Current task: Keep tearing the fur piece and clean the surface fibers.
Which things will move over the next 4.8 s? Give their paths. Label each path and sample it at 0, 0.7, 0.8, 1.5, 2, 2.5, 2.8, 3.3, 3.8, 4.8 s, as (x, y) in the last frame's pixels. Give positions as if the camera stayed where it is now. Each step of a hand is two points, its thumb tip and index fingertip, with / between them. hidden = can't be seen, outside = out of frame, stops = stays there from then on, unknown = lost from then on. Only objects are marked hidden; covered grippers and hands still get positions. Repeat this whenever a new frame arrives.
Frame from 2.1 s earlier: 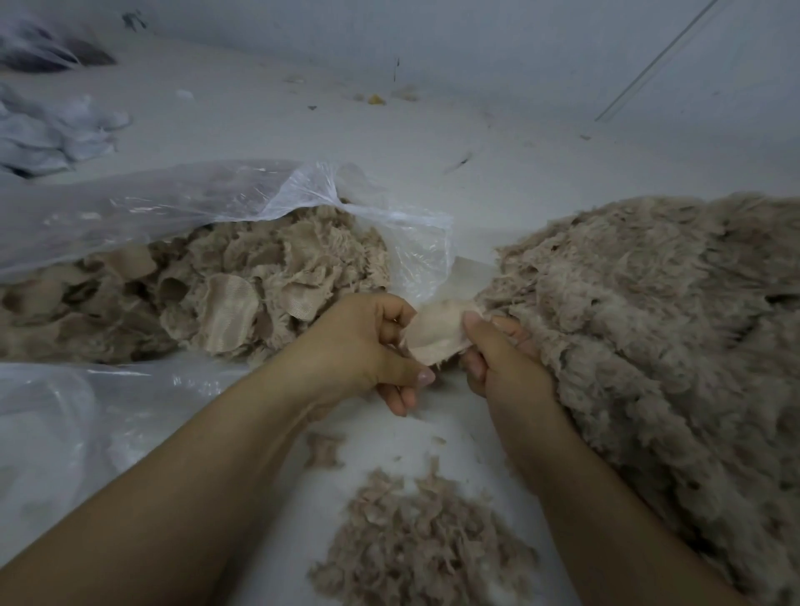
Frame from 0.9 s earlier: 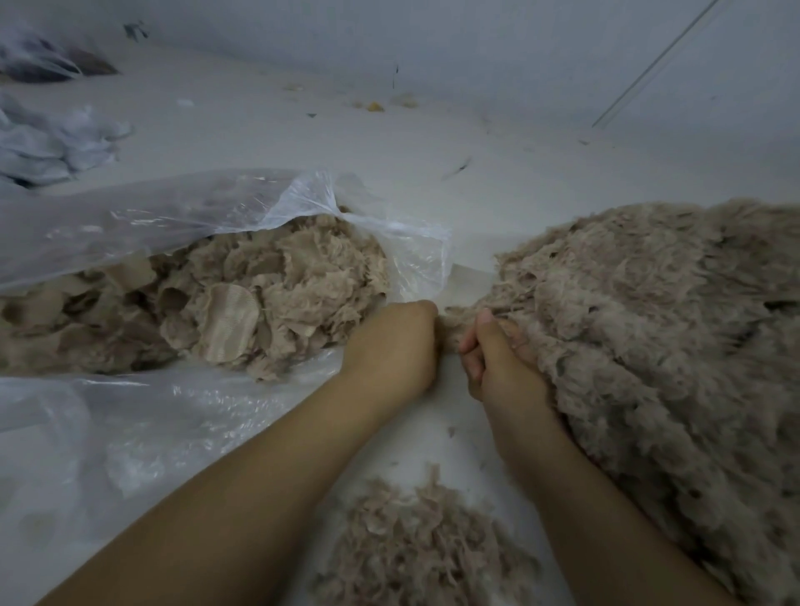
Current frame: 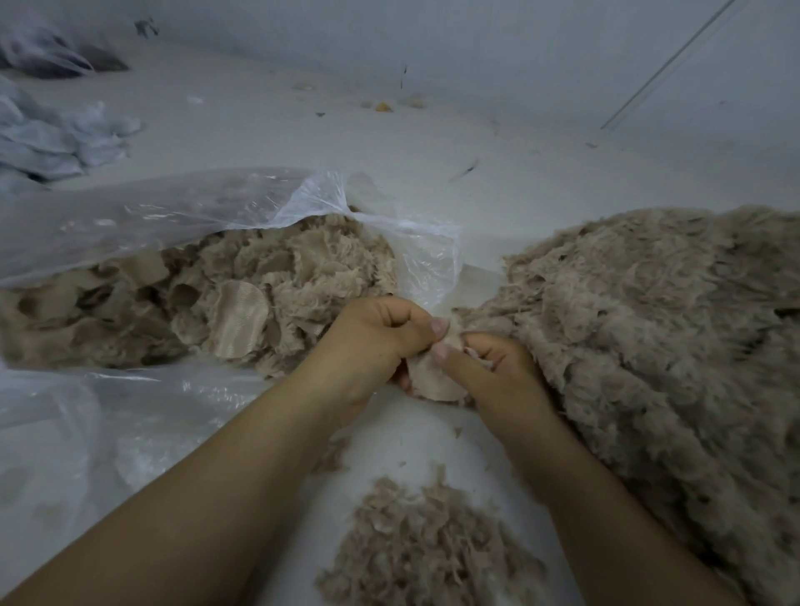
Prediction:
large beige fur sheet: (678, 359) (678, 359) (678, 359) (678, 359) (696, 363) stops
small beige fur piece: (438, 369) (448, 347) (442, 354) hidden hidden hidden hidden hidden hidden hidden
small beige fur piece: hidden hidden hidden hidden hidden (457, 349) (460, 362) (443, 349) (437, 342) (442, 341)
left hand: (440, 324)/(440, 345) (446, 321)/(412, 341) (436, 323)/(425, 345) (347, 291)/(350, 292) (478, 334)/(474, 337) (437, 349)/(425, 361) (431, 371)/(422, 395) (435, 346)/(432, 368) (419, 309)/(424, 354) (440, 331)/(430, 313)
right hand: (437, 344)/(435, 367) (456, 323)/(433, 349) (444, 335)/(423, 361) (472, 323)/(475, 359) (478, 321)/(478, 360) (481, 318)/(475, 347) (473, 326)/(486, 344) (451, 323)/(452, 366) (453, 339)/(452, 342) (464, 328)/(473, 352)

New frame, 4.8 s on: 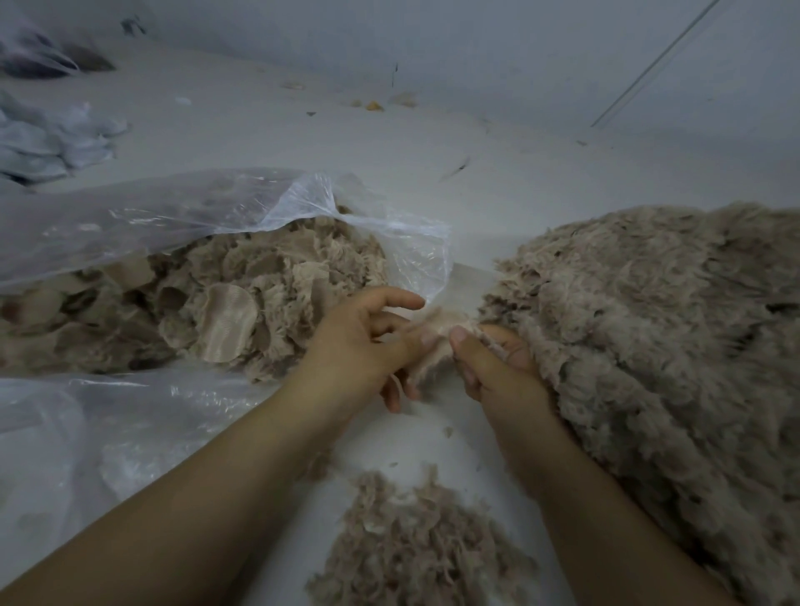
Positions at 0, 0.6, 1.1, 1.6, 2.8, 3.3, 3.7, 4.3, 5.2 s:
large beige fur sheet: (671, 359) (671, 359) (694, 362) (680, 370) (666, 368) stops
small beige fur piece: hidden hidden (513, 290) (465, 329) (455, 339) (441, 330) (431, 353) (444, 325) hidden
left hand: (430, 332)/(421, 313) (359, 288)/(348, 284) (488, 293)/(493, 299) (418, 346)/(423, 365) (427, 319)/(427, 328) (424, 323)/(424, 338) (416, 321)/(427, 334) (454, 368)/(430, 372) (390, 281)/(394, 282)
right hand: (454, 328)/(463, 352) (478, 313)/(477, 355) (515, 301)/(482, 342) (495, 307)/(505, 334) (463, 325)/(473, 354) (465, 320)/(449, 360) (444, 343)/(430, 357) (454, 318)/(446, 359) (472, 312)/(473, 360)

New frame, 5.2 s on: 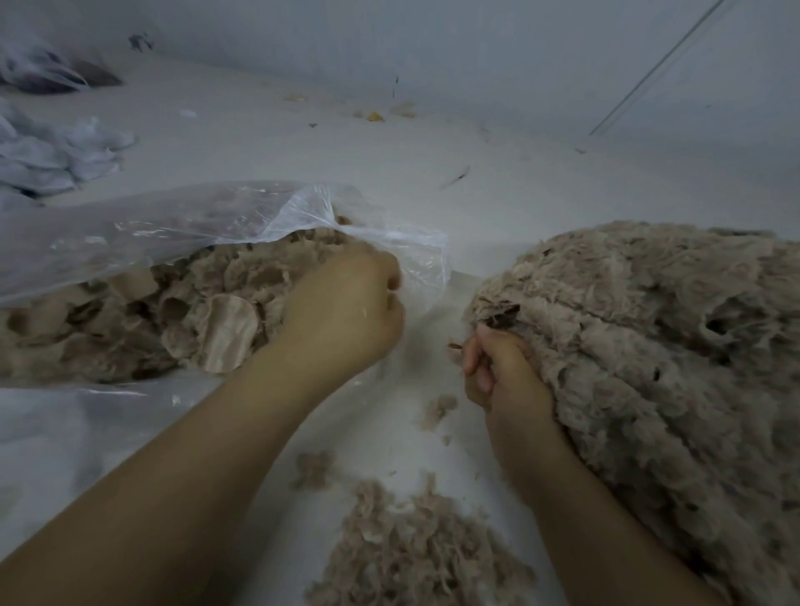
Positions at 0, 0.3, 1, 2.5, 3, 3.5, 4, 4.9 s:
small beige fur piece: hidden (486, 303) (444, 340) (432, 371) (442, 338) (439, 356) (401, 329) hidden
left hand: (388, 290)/(392, 291) (472, 303)/(481, 293) (405, 340)/(406, 356) (418, 326)/(421, 352) (424, 353)/(420, 365) (427, 340)/(425, 315) (380, 305)/(399, 312) (467, 314)/(467, 326)
right hand: (469, 320)/(470, 368) (480, 320)/(466, 362) (478, 321)/(475, 295) (437, 332)/(428, 364) (456, 322)/(461, 364) (450, 324)/(442, 366) (465, 327)/(450, 360) (499, 312)/(473, 299)

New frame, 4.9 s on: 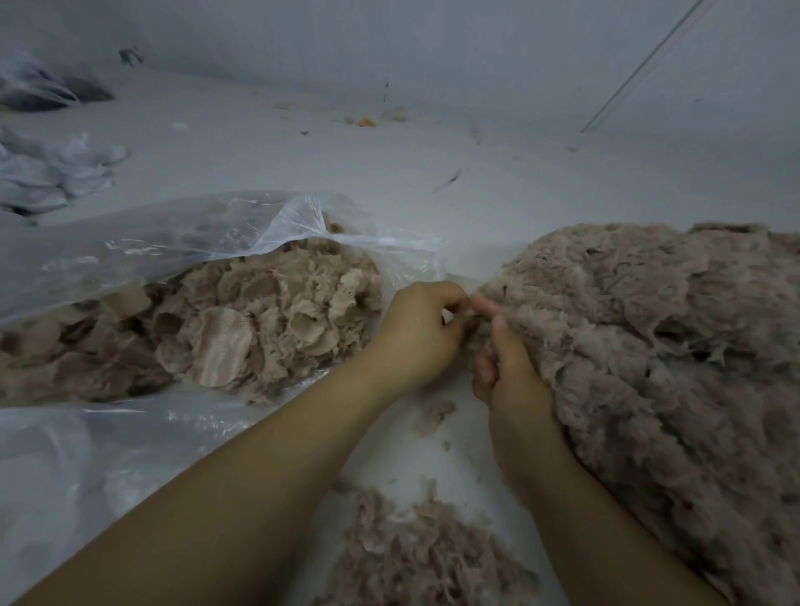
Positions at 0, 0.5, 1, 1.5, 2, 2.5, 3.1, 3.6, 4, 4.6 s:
small beige fur piece: hidden (455, 334) (439, 352) (421, 363) (433, 361) (439, 346) hidden hidden hidden hidden
left hand: (463, 318)/(464, 329) (424, 351)/(419, 368) (400, 357)/(401, 374) (402, 345)/(392, 347) (397, 337)/(407, 330) (416, 350)/(411, 346) (358, 285)/(352, 291) (445, 331)/(448, 306) (453, 332)/(458, 346) (432, 355)/(465, 333)
right hand: (494, 315)/(468, 303) (490, 318)/(482, 293) (493, 315)/(469, 334) (433, 346)/(429, 368) (446, 339)/(435, 361) (462, 329)/(453, 358) (449, 338)/(445, 361) (469, 327)/(465, 362) (478, 323)/(462, 312) (491, 321)/(471, 330)

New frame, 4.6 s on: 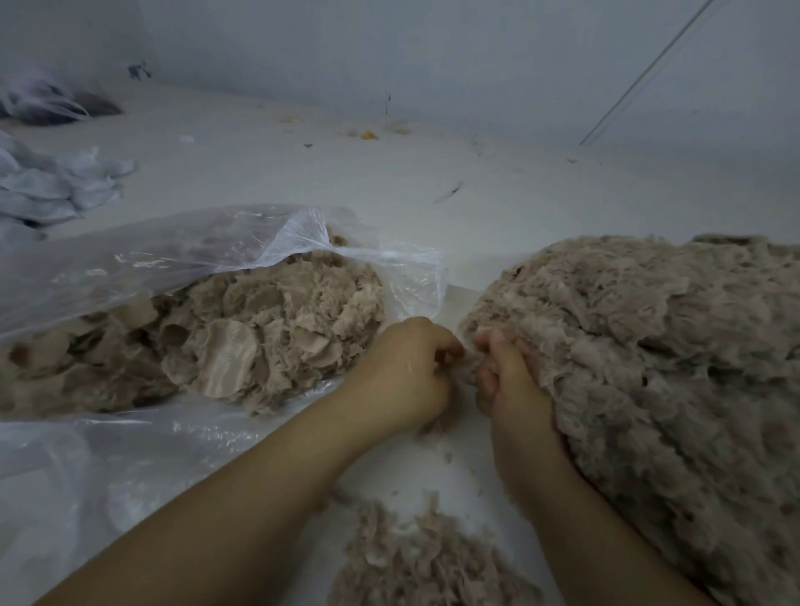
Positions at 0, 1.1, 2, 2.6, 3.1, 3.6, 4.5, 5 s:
small beige fur piece: (466, 364) (448, 360) (443, 355) (434, 353) (440, 365) (436, 367) (447, 373) (445, 375)
left hand: (434, 366)/(466, 344) (420, 354)/(417, 364) (424, 357)/(415, 364) (420, 351)/(407, 355) (434, 344)/(428, 349) (421, 341)/(427, 367) (436, 344)/(436, 366) (437, 337)/(431, 357)
right hand: (492, 332)/(472, 341) (476, 330)/(466, 338) (458, 338)/(457, 377) (465, 329)/(447, 365) (450, 368)/(451, 384) (458, 359)/(451, 379) (440, 357)/(434, 376) (453, 340)/(440, 372)

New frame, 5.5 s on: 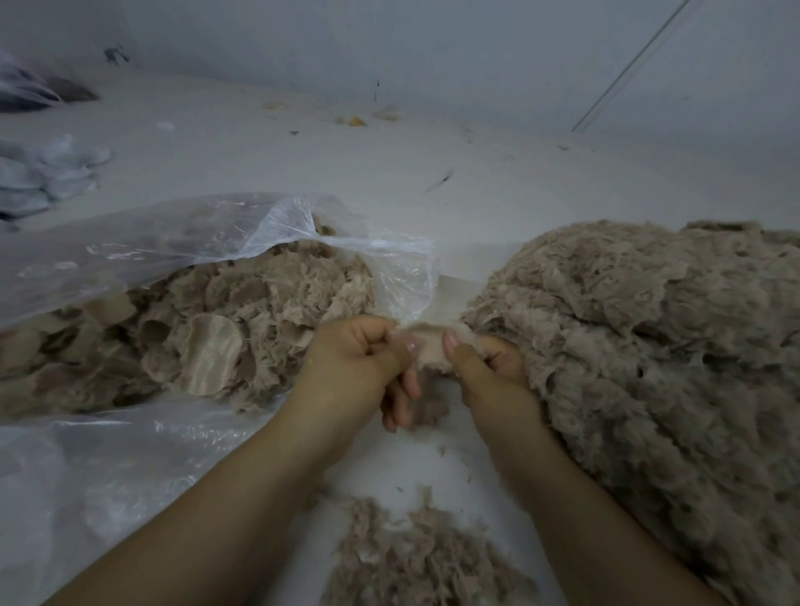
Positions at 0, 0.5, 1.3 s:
left hand: (412, 339)/(412, 372) (299, 326)/(312, 327) (382, 337)/(385, 345)
right hand: (445, 332)/(430, 360) (471, 328)/(443, 333) (495, 313)/(460, 310)

